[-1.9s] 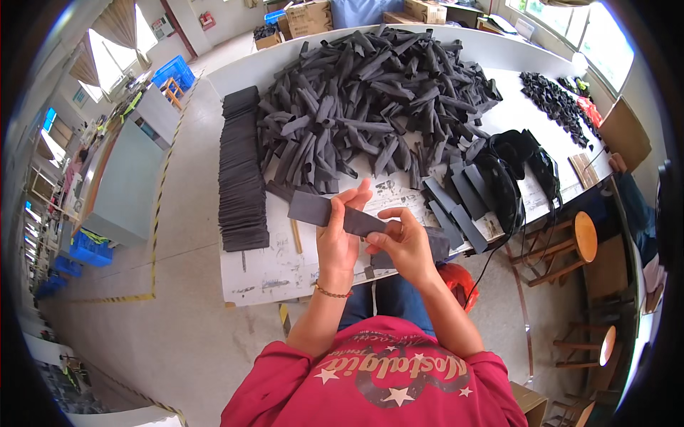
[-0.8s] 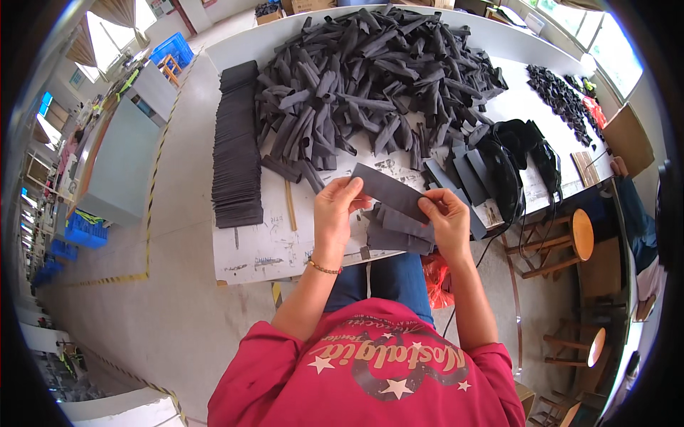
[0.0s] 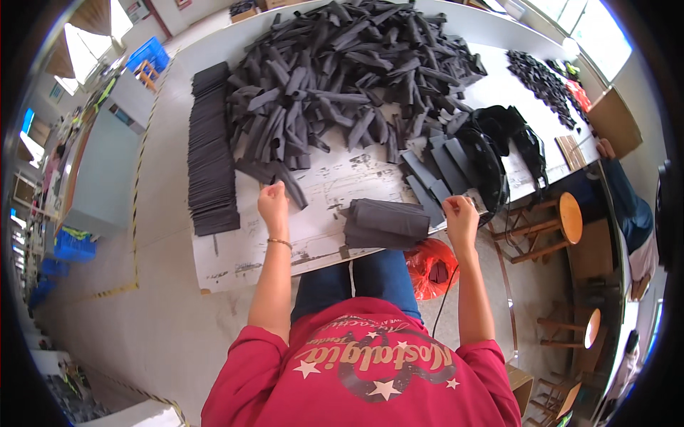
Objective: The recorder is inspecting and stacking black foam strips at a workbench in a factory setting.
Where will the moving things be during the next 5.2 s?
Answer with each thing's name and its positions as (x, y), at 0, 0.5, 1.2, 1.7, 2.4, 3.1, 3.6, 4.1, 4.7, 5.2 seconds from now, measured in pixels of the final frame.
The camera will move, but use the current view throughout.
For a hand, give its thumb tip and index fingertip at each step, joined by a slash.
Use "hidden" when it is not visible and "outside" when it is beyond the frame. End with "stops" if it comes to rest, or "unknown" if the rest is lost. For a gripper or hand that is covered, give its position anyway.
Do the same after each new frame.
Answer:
dark grey fabric sleeve strip: (291, 185) (295, 180) (318, 194) (423, 150) (450, 154) (343, 165) (313, 174) (314, 185) (323, 188) (303, 185)
flat black insert strip: hidden hidden hidden hidden (457, 170) (391, 158) (412, 190) (404, 209) (407, 204) (371, 207)
left hand: (280, 182)/(280, 187) (291, 183)/(290, 184) (313, 195)/(315, 191) (423, 174)/(420, 163) (433, 173)/(431, 166) (360, 171)/(356, 168) (325, 150)/(344, 155) (328, 175)/(333, 170) (340, 181)/(349, 169) (350, 182)/(352, 158)
right hand: (445, 203)/(449, 201) (444, 208)/(448, 203) (452, 200)/(454, 199) (452, 198)/(454, 196) (496, 182)/(497, 180) (431, 195)/(440, 192) (396, 206)/(400, 190) (389, 221)/(390, 196) (385, 211)/(384, 195) (364, 216)/(372, 188)

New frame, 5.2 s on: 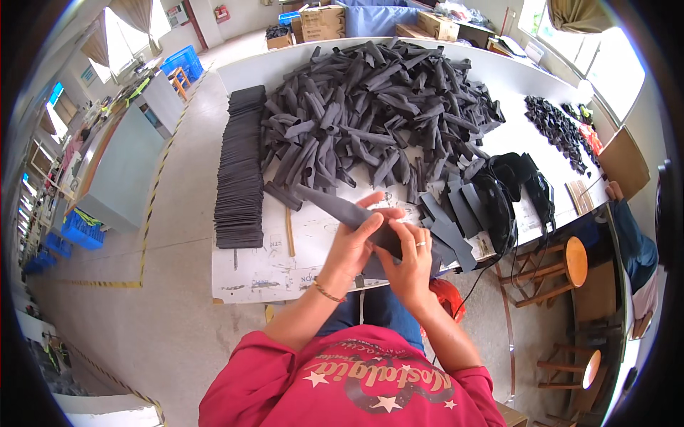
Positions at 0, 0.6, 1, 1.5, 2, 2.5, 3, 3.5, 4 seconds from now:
flat black insert strip: (392, 240) (385, 241) (382, 235) (377, 236) hidden hidden hidden hidden hidden
left hand: (377, 216)/(380, 195) (374, 213)/(379, 210) (363, 206)/(374, 199) (369, 212)/(381, 205) (340, 192)/(356, 181) (351, 198)/(365, 188) (349, 199)/(365, 187) (331, 195)/(351, 180) (325, 204)/(334, 196)
right hand: (384, 248)/(395, 224) (376, 253)/(384, 235) (388, 255)/(395, 242) (380, 249)/(385, 236) (394, 242)/(398, 236) (389, 237)/(395, 232) (387, 237)/(393, 232) (379, 230)/(384, 232) (389, 228)/(394, 226)

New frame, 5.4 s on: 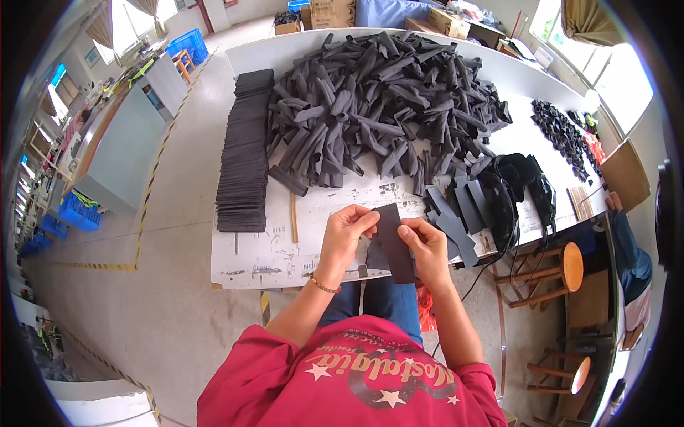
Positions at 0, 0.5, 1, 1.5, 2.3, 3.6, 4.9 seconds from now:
dark grey fabric sleeve strip: (394, 242) (392, 237) (395, 238) (392, 241) (385, 247) (374, 232) (413, 246)
left hand: (376, 215)/(377, 217) (377, 224)/(378, 228) (385, 230)/(386, 235) (382, 224)/(382, 227) (373, 211)/(375, 218) (362, 201)/(376, 195) (296, 202)/(294, 200)
right hand: (402, 228)/(398, 227) (404, 221)/(396, 222) (407, 221)/(400, 220) (404, 224)/(398, 225) (396, 230)/(390, 231) (399, 227)/(392, 229) (441, 251)/(444, 247)

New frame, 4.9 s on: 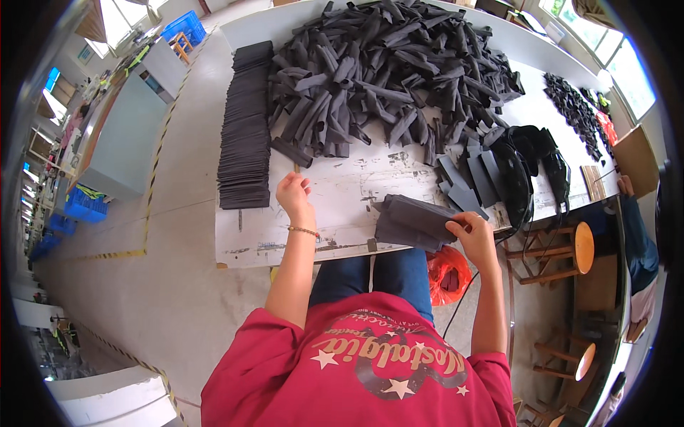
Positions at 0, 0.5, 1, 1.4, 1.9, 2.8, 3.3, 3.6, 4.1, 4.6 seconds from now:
dark grey fabric sleeve strip: (291, 153) (293, 151) (294, 159) (301, 166) (332, 177) (330, 163) (345, 169) (327, 172) (324, 179) (307, 178)
flat black insert strip: hidden hidden hidden hidden (441, 188) (408, 195) (428, 192) (393, 196) (387, 204) (379, 194)
left hand: (298, 174)/(296, 172) (292, 155)/(295, 161) (308, 161)/(306, 160) (320, 156)/(322, 153) (358, 164)/(362, 154) (344, 158)/(350, 149) (363, 168)/(365, 149) (369, 168)/(372, 146) (368, 170)/(385, 168) (343, 162)/(365, 157)
right hand: (452, 224)/(456, 220) (467, 214)/(474, 203) (476, 201)/(478, 194) (493, 155)/(505, 150) (420, 195)/(438, 177) (405, 202)/(404, 188) (412, 199)/(409, 181) (388, 207)/(397, 177) (381, 212)/(386, 193) (390, 216)/(398, 203)

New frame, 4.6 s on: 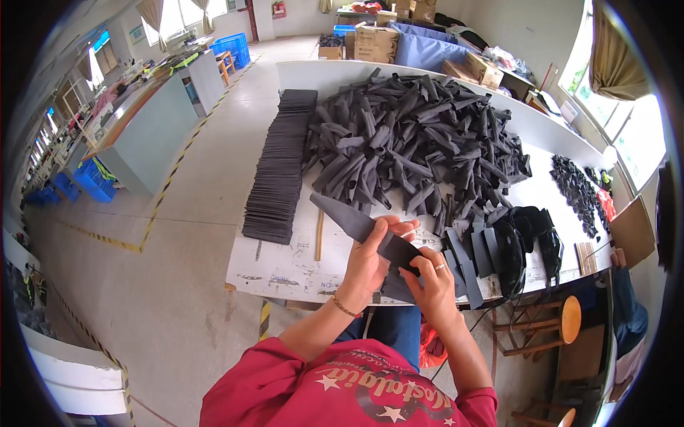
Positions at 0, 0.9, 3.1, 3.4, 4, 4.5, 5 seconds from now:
dark grey fabric sleeve strip: (360, 226) (372, 234) (366, 235) (393, 241) (409, 230) stops
left hand: (380, 221)/(396, 220) (374, 212)/(390, 209) (367, 220)/(387, 211) (351, 217)/(365, 216) (389, 233)/(396, 222) (389, 229)/(385, 224) (399, 243)/(397, 237)
right hand: (405, 272)/(415, 262) (411, 270)/(416, 263) (401, 245)/(397, 250) (414, 262)/(419, 256) (421, 252)/(426, 238) (440, 242)/(440, 235) (472, 253)/(470, 249)

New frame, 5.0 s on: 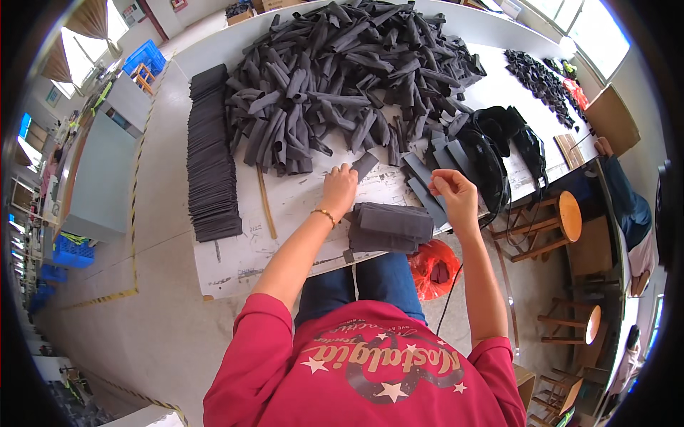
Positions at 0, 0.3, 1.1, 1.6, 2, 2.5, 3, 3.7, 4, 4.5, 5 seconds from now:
dark grey fabric sleeve strip: (360, 170) (356, 172) (371, 170) (372, 220) (371, 219) hidden hidden hidden hidden hidden hidden
small stack of dark grey strips: (390, 228) (390, 228) (390, 228) (383, 228) (379, 228) (389, 228) (390, 227) (391, 226) (404, 210) (392, 242) (386, 246)
dark grey fabric sleeve strip: hidden hidden hidden hidden hidden hidden hidden (368, 236) (387, 239) hidden hidden
left hand: (356, 186)/(351, 180) (348, 183)/(347, 174) (361, 179)/(361, 168) (368, 230)/(366, 221) (385, 261)/(390, 244) (383, 265)/(391, 248) (382, 264)/(388, 246) (367, 239)/(360, 225) (366, 242)/(357, 232) (359, 240)/(355, 228) (359, 265)/(353, 254)
right hand: (437, 177)/(434, 173) (423, 182)/(419, 178) (416, 193)/(413, 176) (406, 219)/(401, 207) (396, 227)/(395, 201) (401, 244)/(398, 205) (400, 242)/(404, 214) (403, 240)/(402, 214) (411, 226)/(409, 200) (397, 262)/(384, 217) (393, 265)/(387, 222)

